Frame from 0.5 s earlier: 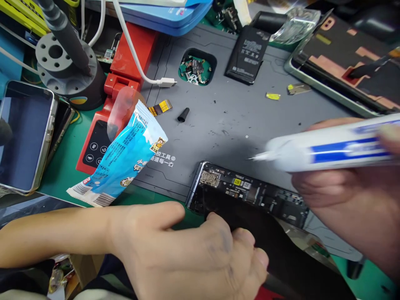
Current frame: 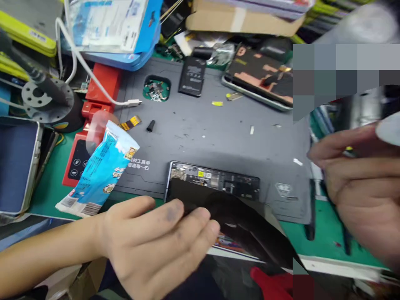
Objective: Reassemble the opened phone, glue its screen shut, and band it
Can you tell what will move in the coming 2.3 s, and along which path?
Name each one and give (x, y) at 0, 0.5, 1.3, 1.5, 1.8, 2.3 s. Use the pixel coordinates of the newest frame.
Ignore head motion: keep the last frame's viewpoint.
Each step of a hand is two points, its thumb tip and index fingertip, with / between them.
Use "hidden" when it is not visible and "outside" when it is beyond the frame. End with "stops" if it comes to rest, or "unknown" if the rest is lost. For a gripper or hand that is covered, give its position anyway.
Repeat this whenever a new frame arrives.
white and blue glue tube: hidden outside (368, 267) (361, 265) (378, 276) (355, 266)
black phone with glossy screen: (228, 221) (239, 211) (246, 199) (241, 198) (228, 194) (217, 189)
left hand: (183, 235)/(209, 232) (178, 225)/(208, 219) (188, 213)/(219, 209) (183, 209)/(218, 208) (173, 208)/(206, 207) (167, 199)/(201, 205)

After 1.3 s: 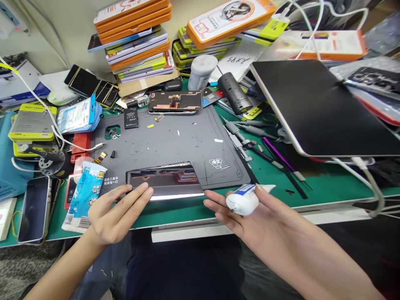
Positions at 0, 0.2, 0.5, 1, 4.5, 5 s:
white and blue glue tube: (245, 199) (244, 199) (247, 202) (248, 203) (58, 218) (87, 243)
black phone with glossy screen: (165, 182) (164, 182) (162, 183) (163, 183) hidden (126, 214)
small black glue cap: (113, 154) (113, 154) (113, 154) (113, 154) hidden (110, 224)
left hand: (133, 200)/(149, 192) (131, 199)/(149, 192) (130, 202)/(147, 194) (136, 201)/(149, 195) (74, 212)/(60, 218) (105, 247)/(89, 242)
right hand: (246, 181)/(224, 192) (246, 183)/(225, 192) (248, 184)/(237, 198) (249, 188)/(230, 197) unknown

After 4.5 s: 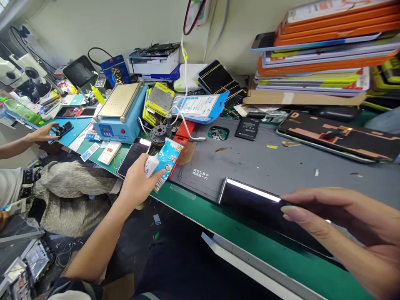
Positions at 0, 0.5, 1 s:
white and blue glue tube: (151, 166) (189, 200) (201, 210)
small black glue cap: hidden (262, 204) (247, 208)
left hand: (161, 169)/(152, 167) (209, 216)/(189, 201) (222, 228)/(203, 211)

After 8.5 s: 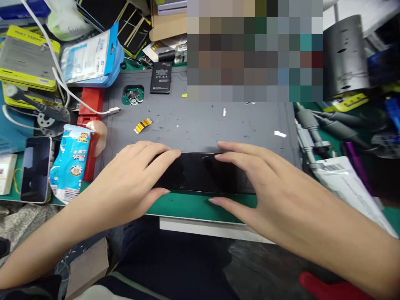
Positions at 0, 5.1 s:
left hand: (166, 186)/(178, 157) (176, 185)/(172, 158)

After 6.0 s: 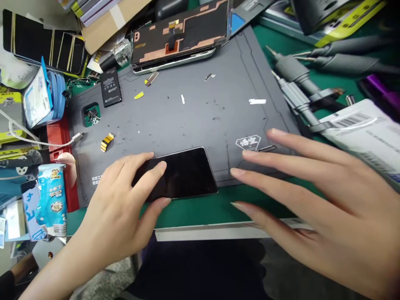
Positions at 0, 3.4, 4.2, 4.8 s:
black phone with glossy screen: (175, 175) (162, 188) stops
bunch of papers and packets: hidden (332, 260) (301, 234) (289, 256)
left hand: (159, 192)/(164, 166) (247, 262)/(237, 226) (242, 254)/(246, 220) outside/(261, 263)
right hand: (240, 194)/(227, 174) outside (360, 252)/(390, 228) (309, 260)/(317, 243)

